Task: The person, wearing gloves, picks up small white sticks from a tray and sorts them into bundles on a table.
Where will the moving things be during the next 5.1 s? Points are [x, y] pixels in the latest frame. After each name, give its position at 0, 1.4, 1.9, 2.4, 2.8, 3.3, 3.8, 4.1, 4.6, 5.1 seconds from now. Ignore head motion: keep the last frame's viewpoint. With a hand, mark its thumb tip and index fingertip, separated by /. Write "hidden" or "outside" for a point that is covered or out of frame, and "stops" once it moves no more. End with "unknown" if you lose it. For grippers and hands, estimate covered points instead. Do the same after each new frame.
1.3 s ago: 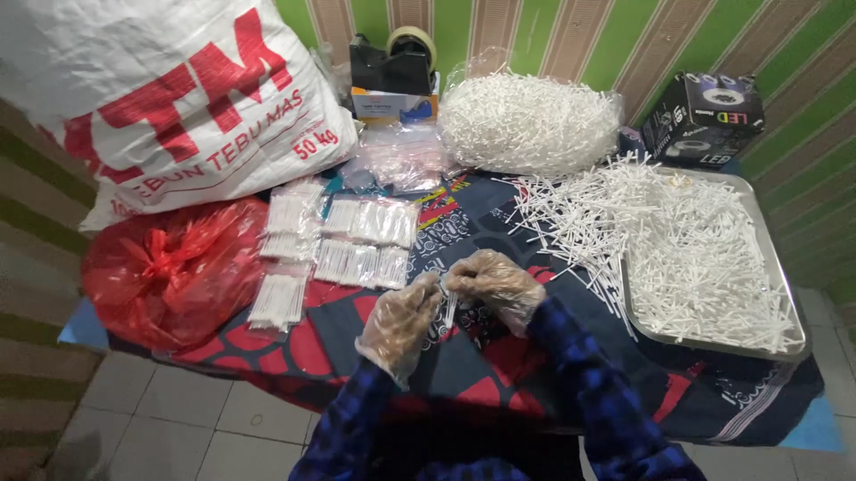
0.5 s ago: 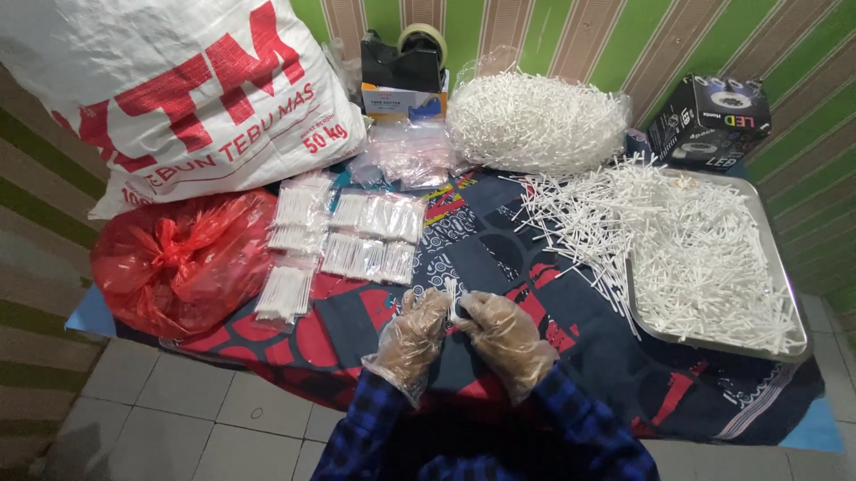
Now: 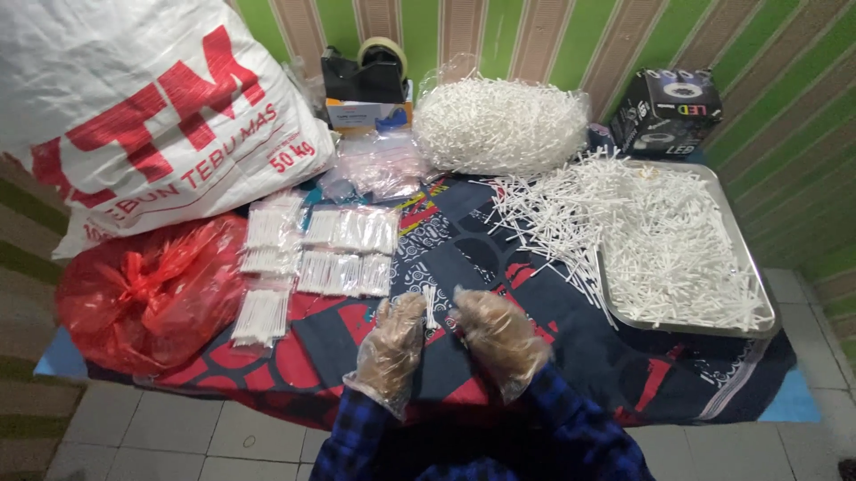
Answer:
small bunch of white cotton swabs: hidden hidden hidden [477, 219] [488, 219] [489, 228] [509, 237] [507, 236] [488, 224] [489, 226]
left hand: [420, 319]/[428, 301] [487, 237]/[486, 229] [503, 237]/[503, 227] [489, 217]/[492, 219] [506, 220]/[500, 218] [502, 227]/[499, 227] [519, 248]/[518, 247] [517, 246]/[514, 246] [501, 222]/[498, 214] [504, 241]/[511, 237]
right hand: [451, 324]/[447, 303] [576, 214]/[566, 214] [543, 219]/[552, 225] [502, 246]/[493, 230] [487, 231]/[497, 220] [518, 228]/[525, 231] [509, 227]/[507, 225] [538, 204]/[539, 202] [492, 238]/[492, 234] [499, 233]/[498, 218]

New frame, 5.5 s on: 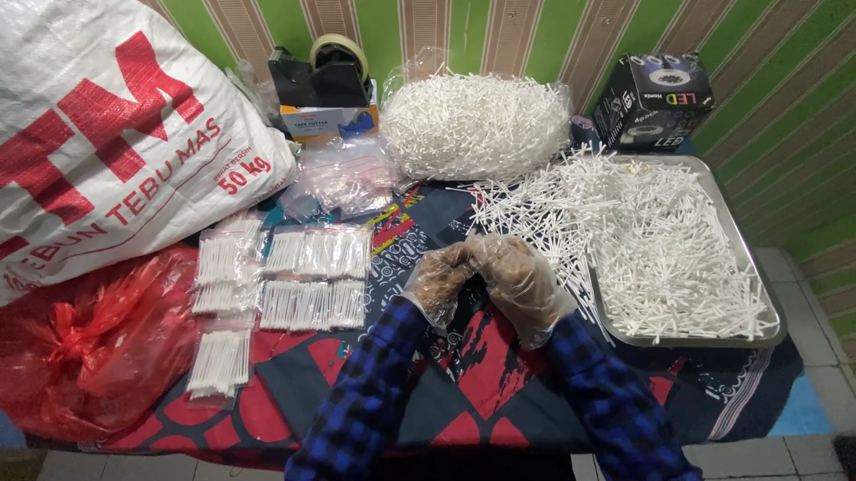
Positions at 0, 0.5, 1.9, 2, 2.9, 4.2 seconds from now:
left hand: [481, 260]/[486, 255] [481, 257]/[476, 246] [484, 257]/[483, 248] [476, 256]/[481, 248] [457, 267]/[465, 272] [408, 357]/[406, 333]
right hand: [489, 245]/[495, 221] [512, 233]/[516, 228] [466, 252]/[478, 241] [472, 251]/[484, 238] [488, 269]/[475, 247] [407, 363]/[413, 339]

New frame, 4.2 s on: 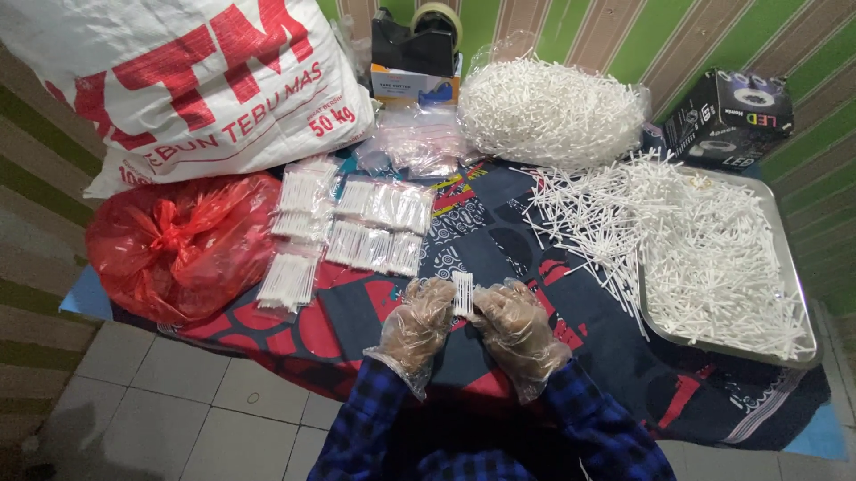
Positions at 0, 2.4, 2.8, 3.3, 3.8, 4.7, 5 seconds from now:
left hand: [455, 315]/[457, 292] [495, 224]/[516, 206] [537, 233]/[536, 224] [548, 216]/[548, 212] [545, 221]/[543, 216] [529, 227]/[535, 221] [534, 227]/[538, 220]
right hand: [465, 314]/[473, 294] [619, 255]/[603, 218] [572, 204]/[590, 180] [526, 235]/[547, 194] [520, 232]/[538, 197] [550, 228]/[539, 211] [530, 225]/[530, 208]

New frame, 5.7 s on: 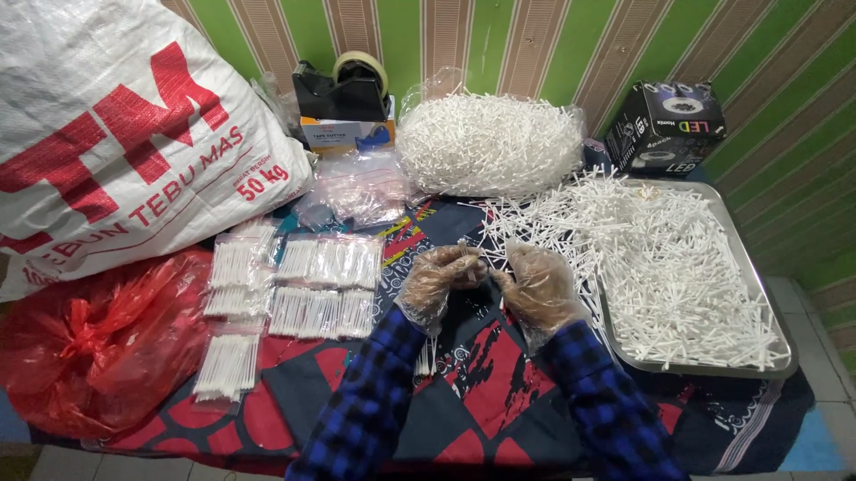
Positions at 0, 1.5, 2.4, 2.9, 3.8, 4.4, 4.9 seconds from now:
small bunch of white cotton swabs: [476, 265] [466, 259] [467, 258] [475, 261] [470, 260] [468, 261] [462, 255]
right hand: [495, 275]/[513, 255] [528, 243]/[534, 242] [500, 256]/[504, 247] [481, 265]/[485, 265] [479, 274]/[475, 267] [479, 275]/[475, 267] [488, 269]/[488, 264]

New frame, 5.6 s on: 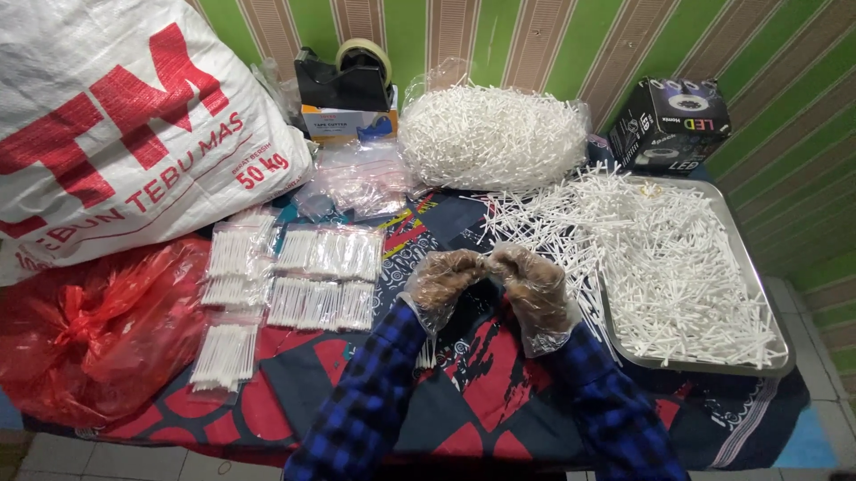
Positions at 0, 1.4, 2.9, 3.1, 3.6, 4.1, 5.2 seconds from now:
left hand: [481, 267]/[488, 257] [492, 274]/[491, 240] [407, 340]/[415, 334] [417, 343]/[416, 335] [386, 341]/[389, 330] [403, 328]/[412, 320] [450, 261]/[464, 250]
right hand: [484, 257]/[486, 252] [497, 252]/[497, 227] [435, 339]/[424, 326] [421, 371]/[412, 355] [418, 372]/[420, 353] [497, 301]/[506, 278] [511, 236]/[520, 251]

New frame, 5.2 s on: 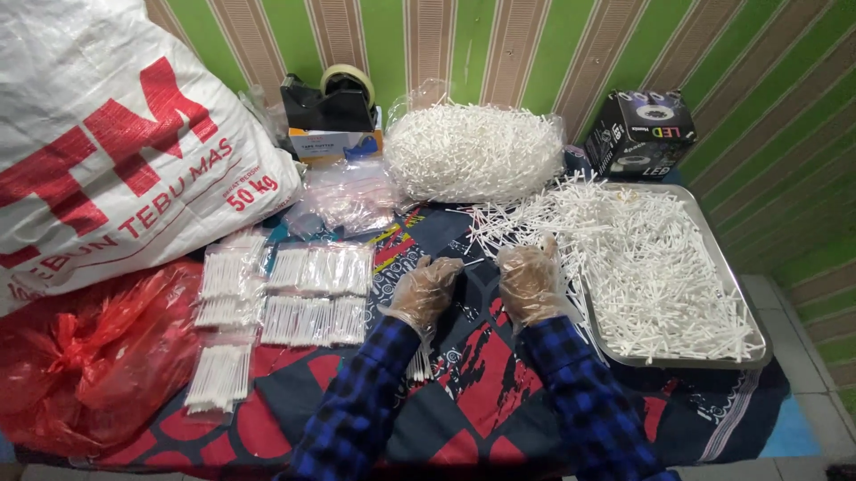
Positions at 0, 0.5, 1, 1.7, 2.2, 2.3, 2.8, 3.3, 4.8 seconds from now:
small bunch of white cotton swabs: hidden hidden [457, 257] [456, 258] [457, 263] [457, 261] [424, 258] [433, 268] [439, 270]
left hand: [443, 276]/[456, 266] [453, 272]/[458, 261] [466, 259]/[465, 252] [454, 260]/[454, 249] [465, 272]/[468, 259] [461, 265]/[461, 255] [427, 246]/[422, 240] [436, 255]/[435, 248] [447, 264]/[446, 255]
right hand: [500, 251]/[510, 264] [474, 257]/[490, 256] [464, 257]/[462, 251] [469, 256]/[468, 254] [480, 258]/[475, 244] [479, 261]/[475, 245] [474, 267]/[468, 257] [476, 266]/[478, 256] [463, 275]/[467, 275]

